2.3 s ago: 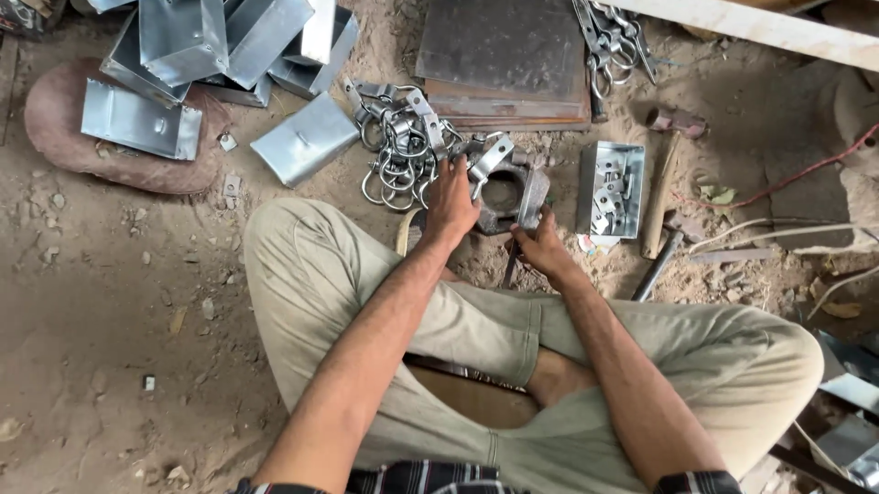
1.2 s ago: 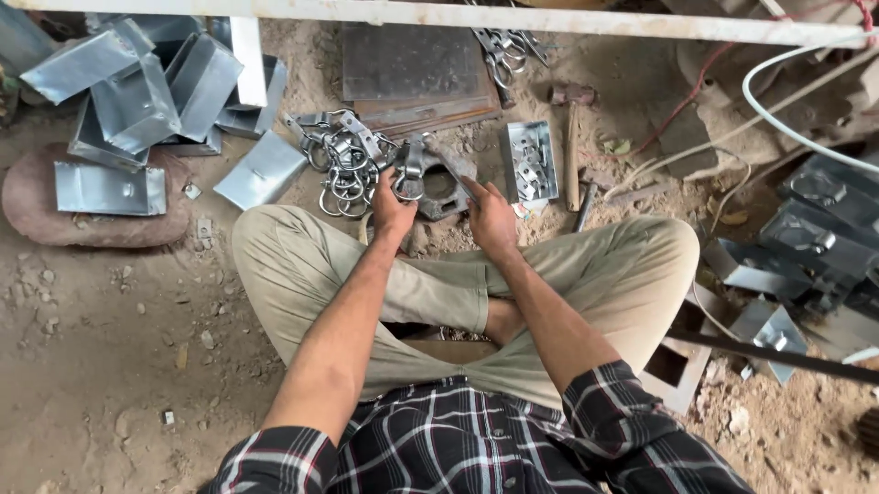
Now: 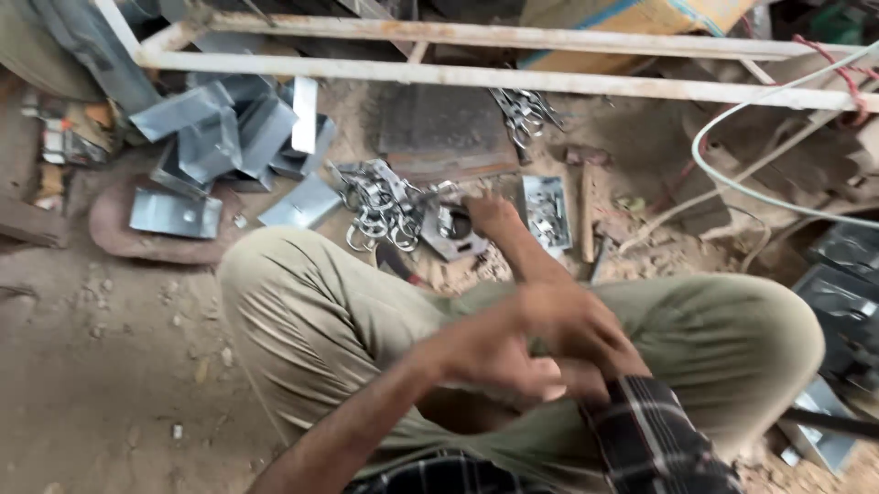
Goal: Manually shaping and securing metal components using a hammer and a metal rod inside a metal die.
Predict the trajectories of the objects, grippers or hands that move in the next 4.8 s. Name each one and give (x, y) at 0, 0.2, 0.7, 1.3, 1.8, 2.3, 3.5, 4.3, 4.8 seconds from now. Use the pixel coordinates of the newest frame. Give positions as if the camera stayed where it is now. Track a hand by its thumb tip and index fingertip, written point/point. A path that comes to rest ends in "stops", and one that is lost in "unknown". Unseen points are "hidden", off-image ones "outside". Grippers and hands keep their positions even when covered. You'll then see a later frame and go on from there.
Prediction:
small ball-peen hammer with metal handle: hidden hidden (491, 204) (474, 180) (469, 170) (455, 182) (450, 193) (442, 212) (440, 204)
hexagonal metal die with a round hole: (455, 226) (451, 231) (442, 215) stops
shiny metal hasp with ring: hidden hidden hidden (442, 203) (437, 198) (437, 206) (419, 212) (416, 213) (411, 214)
left hand: (590, 393)/(615, 359) (475, 249)/(467, 245) (458, 236)/(475, 222) (414, 183)/(423, 186) (407, 182)/(421, 188) (439, 197)/(465, 214) (420, 249)/(406, 227) (430, 251)/(406, 233) (429, 248)/(406, 237)
right hand: (479, 221)/(469, 207) (471, 228)/(466, 212) (482, 221)/(495, 228) (468, 219)/(479, 203) (464, 213)/(465, 201) (458, 232)/(460, 221) (462, 221)/(471, 217) (457, 237)/(462, 241) (454, 235)/(460, 229)

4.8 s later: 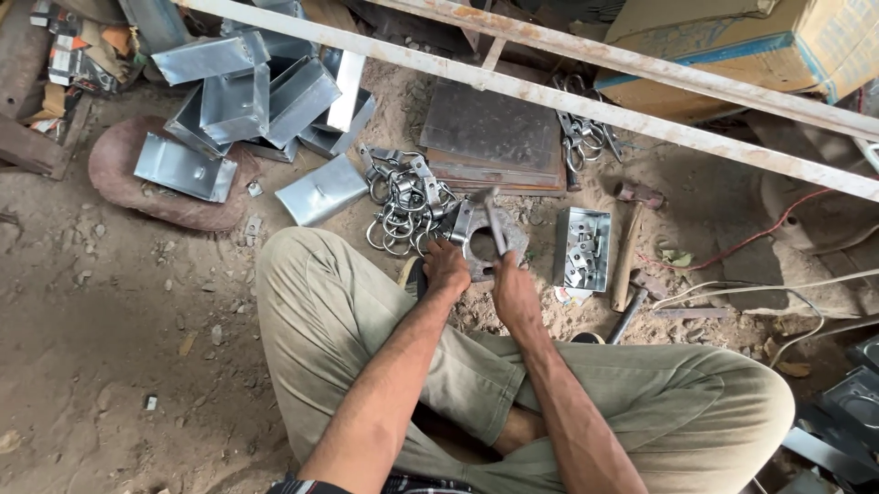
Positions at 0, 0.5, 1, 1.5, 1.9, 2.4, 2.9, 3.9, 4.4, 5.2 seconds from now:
small ball-peen hammer with metal handle: (494, 225) (499, 209) (497, 210) (507, 209) (505, 207) (495, 234) (492, 224) (507, 209) (497, 215) (490, 237)
right hand: (500, 262)/(507, 257) (504, 250)/(513, 245) (501, 252)/(513, 239) (508, 250)/(516, 243) (505, 247)/(517, 237) (500, 263)/(510, 258) (498, 259)/(505, 261) (511, 245)/(520, 249) (506, 252)/(511, 255) (497, 266)/(506, 262)

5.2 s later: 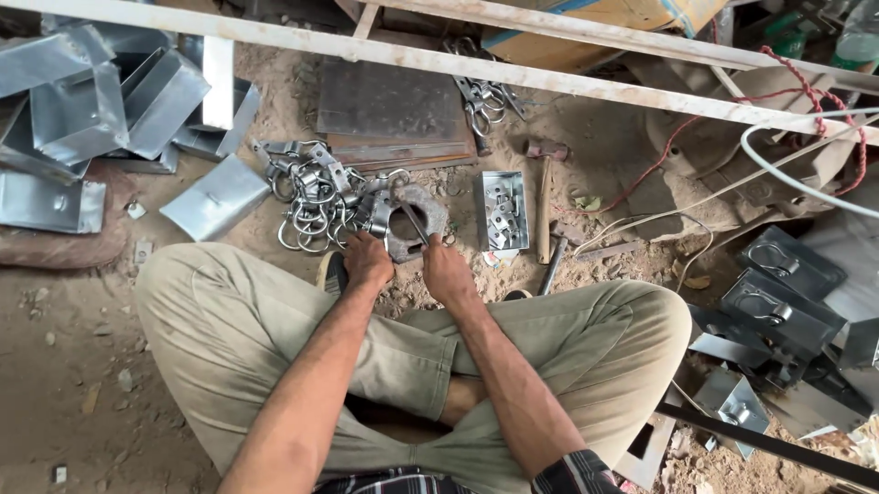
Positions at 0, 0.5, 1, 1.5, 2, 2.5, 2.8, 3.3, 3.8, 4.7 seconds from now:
small ball-peen hammer with metal handle: (412, 218) (409, 221) (433, 173) (411, 198) (428, 194) (423, 202) (431, 212) (434, 200) (459, 212) (423, 224)
hexagonal metal die with a round hole: (409, 222) (409, 222) (409, 222) (409, 222) (409, 222) (409, 222) (409, 222) (409, 222) (416, 218) (416, 243)
shiny metal hasp with ring: (379, 215) (379, 222) (387, 217) (392, 218) (394, 219) (393, 218) (391, 218) (388, 174) stops
left hand: (382, 256)/(357, 233) (382, 265)/(359, 239) (403, 257)/(366, 234) (393, 256)/(372, 241) (397, 263)/(372, 242) (395, 260)/(371, 242) (397, 263)/(371, 240) (365, 182)/(299, 164) (407, 225)/(404, 213) (344, 223)/(334, 200)
right hand: (423, 246)/(433, 240) (422, 249)/(430, 244) (436, 218)/(445, 216) (428, 235)/(433, 236) (432, 231)/(441, 224) (432, 244)/(443, 236) (437, 244)/(442, 246) (442, 233)/(443, 235) (472, 233)/(478, 234) (432, 263)/(439, 227)

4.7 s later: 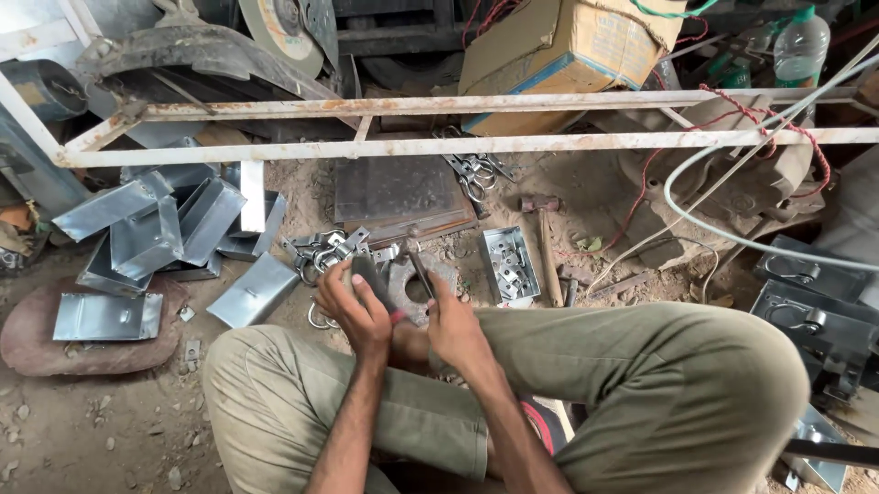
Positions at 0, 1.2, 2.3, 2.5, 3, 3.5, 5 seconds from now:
small ball-peen hammer with metal handle: (420, 270) (486, 280) (467, 284) (466, 284) (461, 278) (463, 275) (445, 293)
left hand: (357, 278)/(347, 262) (420, 308)/(417, 289) (433, 318)/(427, 292) (435, 316)/(427, 289) (428, 324)/(431, 301) (410, 274)/(419, 270) (392, 294)/(382, 278)
right hand: (433, 301)/(434, 271) (478, 302)/(491, 297) (476, 311)/(482, 303) (470, 314)/(475, 303) (462, 299)/(472, 288) (480, 298)/(484, 298) (471, 298)/(472, 290)

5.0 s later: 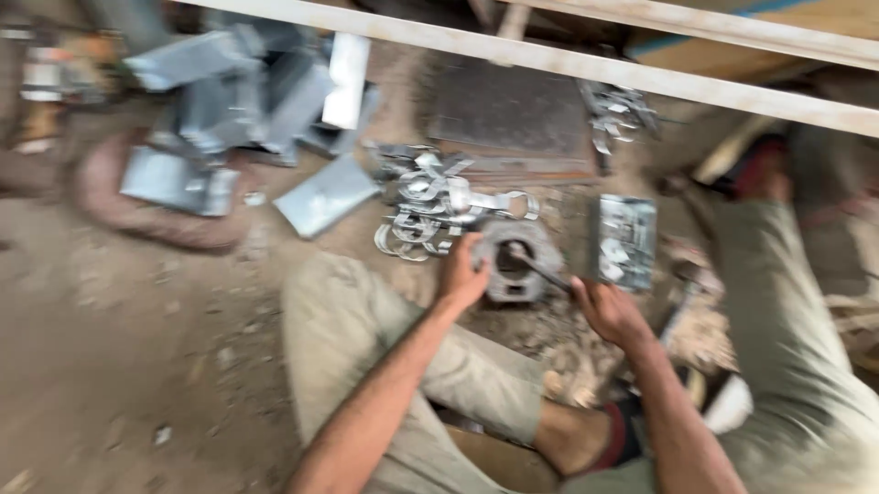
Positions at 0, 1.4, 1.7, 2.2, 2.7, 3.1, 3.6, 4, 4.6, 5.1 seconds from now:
small ball-peen hammer with metal handle: (545, 272) (558, 287) stops
hexagonal metal die with a round hole: (516, 261) (514, 266) (514, 262) (518, 263) (526, 262) (519, 259) (519, 257) (514, 276) (519, 277) (535, 285)
left hand: (486, 257)/(479, 235) (490, 270)/(486, 243) (488, 270)/(483, 244) (495, 271)/(491, 248) (507, 293)/(513, 274) (509, 301)/(513, 288) (509, 296)/(512, 284) (509, 306)/(505, 272) (493, 311)/(490, 274) (509, 313)/(481, 276)
right hand: (578, 292)/(581, 281) (633, 278)/(639, 249) (634, 280)/(651, 260) (562, 296)/(570, 292) (528, 303)/(535, 291) (528, 299)/(531, 290) (533, 294)/(532, 284) (553, 306)/(547, 294) (527, 343)/(547, 300) (530, 287)/(534, 264)

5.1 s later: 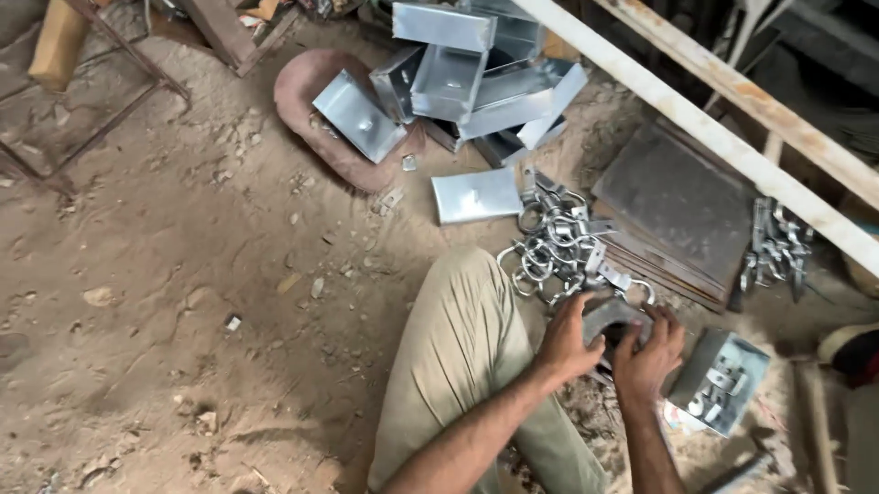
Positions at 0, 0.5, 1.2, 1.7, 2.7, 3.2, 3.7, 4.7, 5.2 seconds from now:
hexagonal metal die with a round hole: (615, 333) (610, 308) (601, 313) stops
left hand: (603, 341)/(594, 296) (590, 300)/(599, 281) (622, 326)/(643, 310) (604, 318)/(630, 306) (684, 353)/(706, 335) (800, 476)/(815, 464) (679, 350)/(691, 338) (618, 324)/(637, 269) (649, 429)/(717, 357)
right hand: (630, 329)/(642, 311) (606, 336)/(634, 310) (706, 346)/(726, 339) (619, 358)/(647, 351) (832, 412)/(812, 377) outside (742, 388)/(731, 369) (679, 351)/(678, 341) (650, 304)/(654, 295)

